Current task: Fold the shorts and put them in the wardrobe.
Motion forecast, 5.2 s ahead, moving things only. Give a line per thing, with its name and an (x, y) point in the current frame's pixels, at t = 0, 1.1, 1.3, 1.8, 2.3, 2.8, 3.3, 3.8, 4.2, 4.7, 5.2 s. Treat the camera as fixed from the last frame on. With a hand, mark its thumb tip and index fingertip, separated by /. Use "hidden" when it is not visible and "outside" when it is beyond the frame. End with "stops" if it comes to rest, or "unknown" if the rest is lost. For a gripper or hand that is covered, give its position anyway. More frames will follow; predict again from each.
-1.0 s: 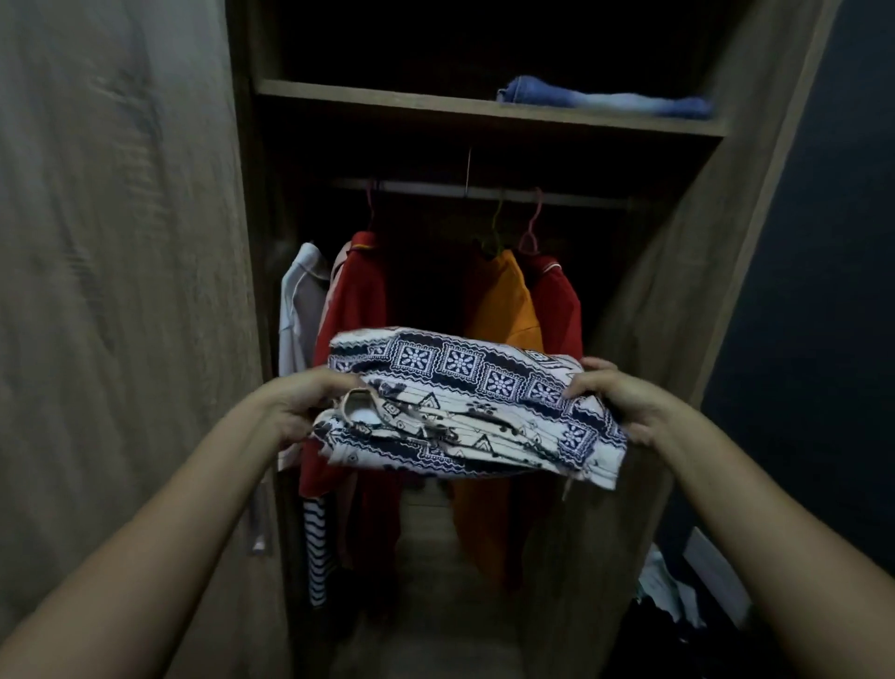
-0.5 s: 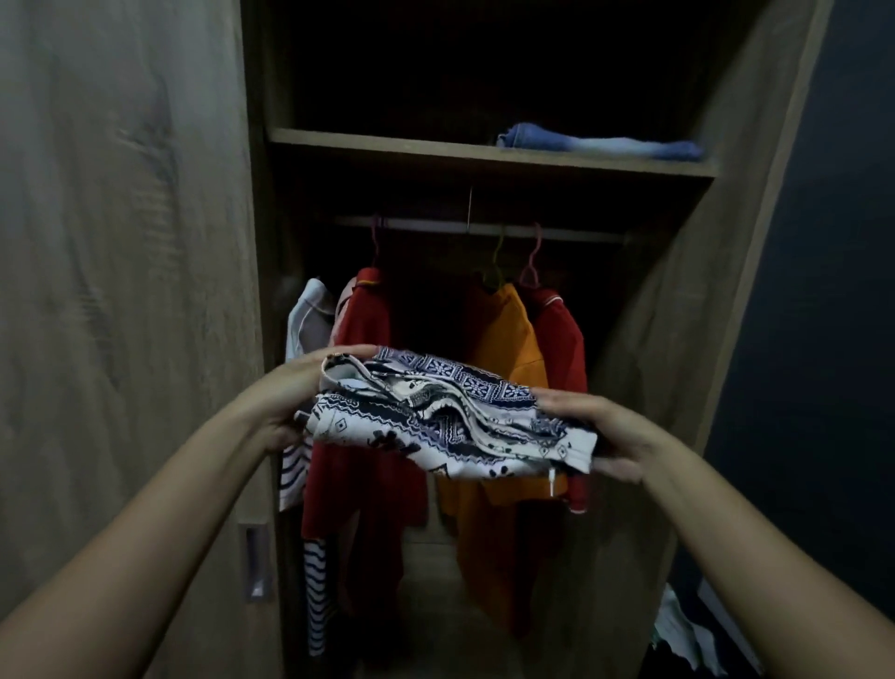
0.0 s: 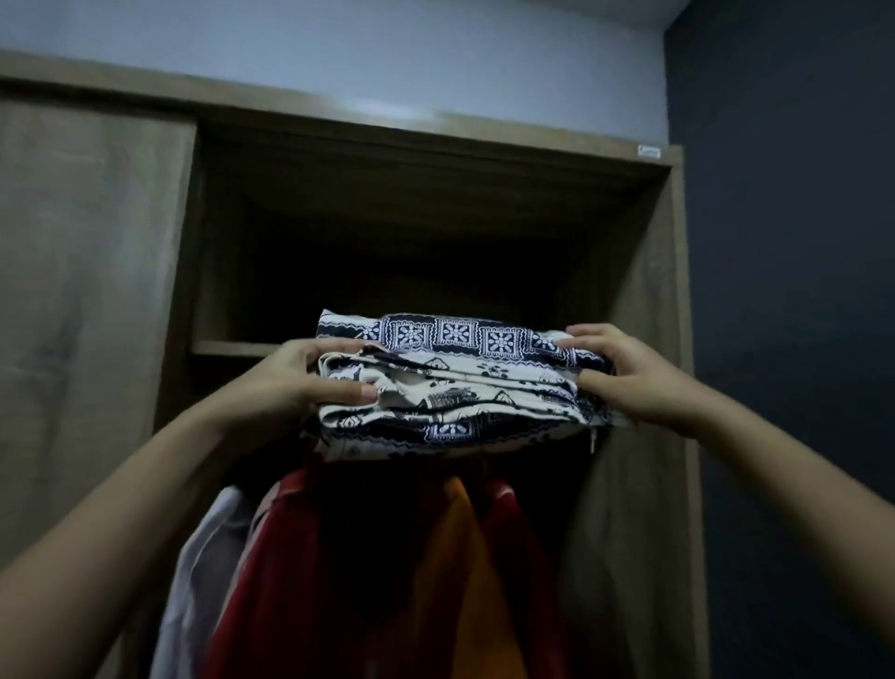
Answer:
black and white patterned shorts: (459, 385) (506, 329) (511, 328) (509, 302) (513, 322) (514, 324) (517, 324) (527, 329) (527, 329) hidden hidden
wooden sliding wardrobe door: (70, 378) (70, 378) (70, 378) (70, 378) (70, 378) (70, 378) (70, 378) (70, 378) (70, 378) (70, 378) outside
left hand: (380, 406)/(378, 351) (485, 322)/(468, 290) (480, 349)/(477, 292) (454, 304)/(471, 274) (466, 324)/(485, 290) (456, 306)/(478, 291) (461, 336)/(479, 296) (460, 334)/(465, 271) (322, 520)/(307, 446) outside/(76, 663) outside/(74, 678)
right hand: (571, 373)/(550, 344) (573, 351)/(541, 315) (571, 358)/(540, 316) (568, 302)/(535, 287) (580, 328)/(547, 319) (587, 339)/(551, 316) (578, 340)/(561, 311) (544, 335)/(558, 294) (358, 647)/(371, 553) outside outside

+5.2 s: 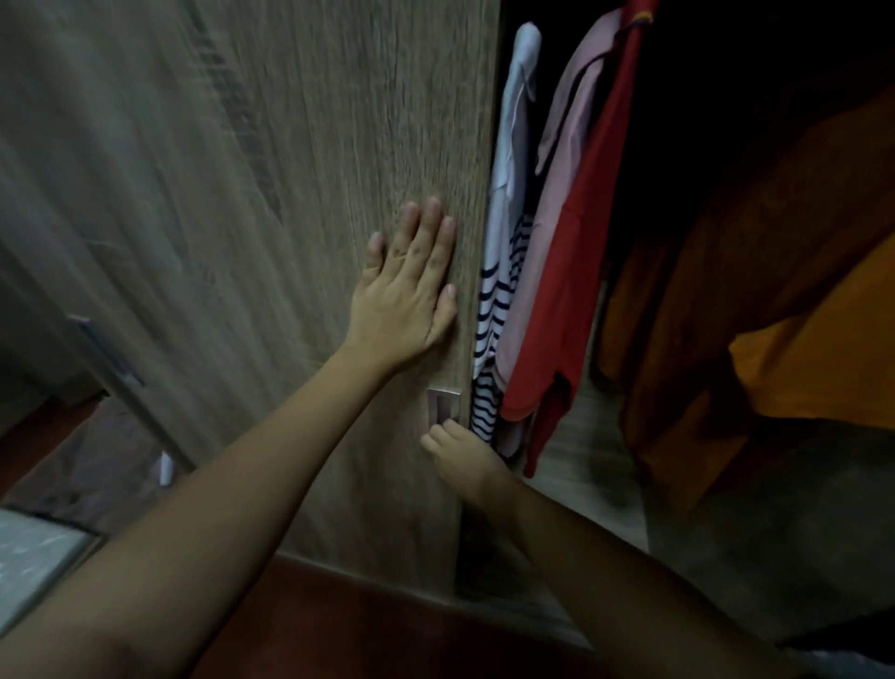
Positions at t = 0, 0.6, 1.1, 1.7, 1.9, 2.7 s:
wooden sliding wardrobe door: (266, 238) (410, 274) (601, 297) (744, 310) (765, 314) (802, 314)
left hand: (450, 278)/(442, 212) (650, 313)/(682, 244) outside outside outside outside
right hand: (435, 457)/(443, 467) (559, 485)/(549, 455) (766, 541)/(725, 490) outside/(863, 518) outside/(885, 519) outside

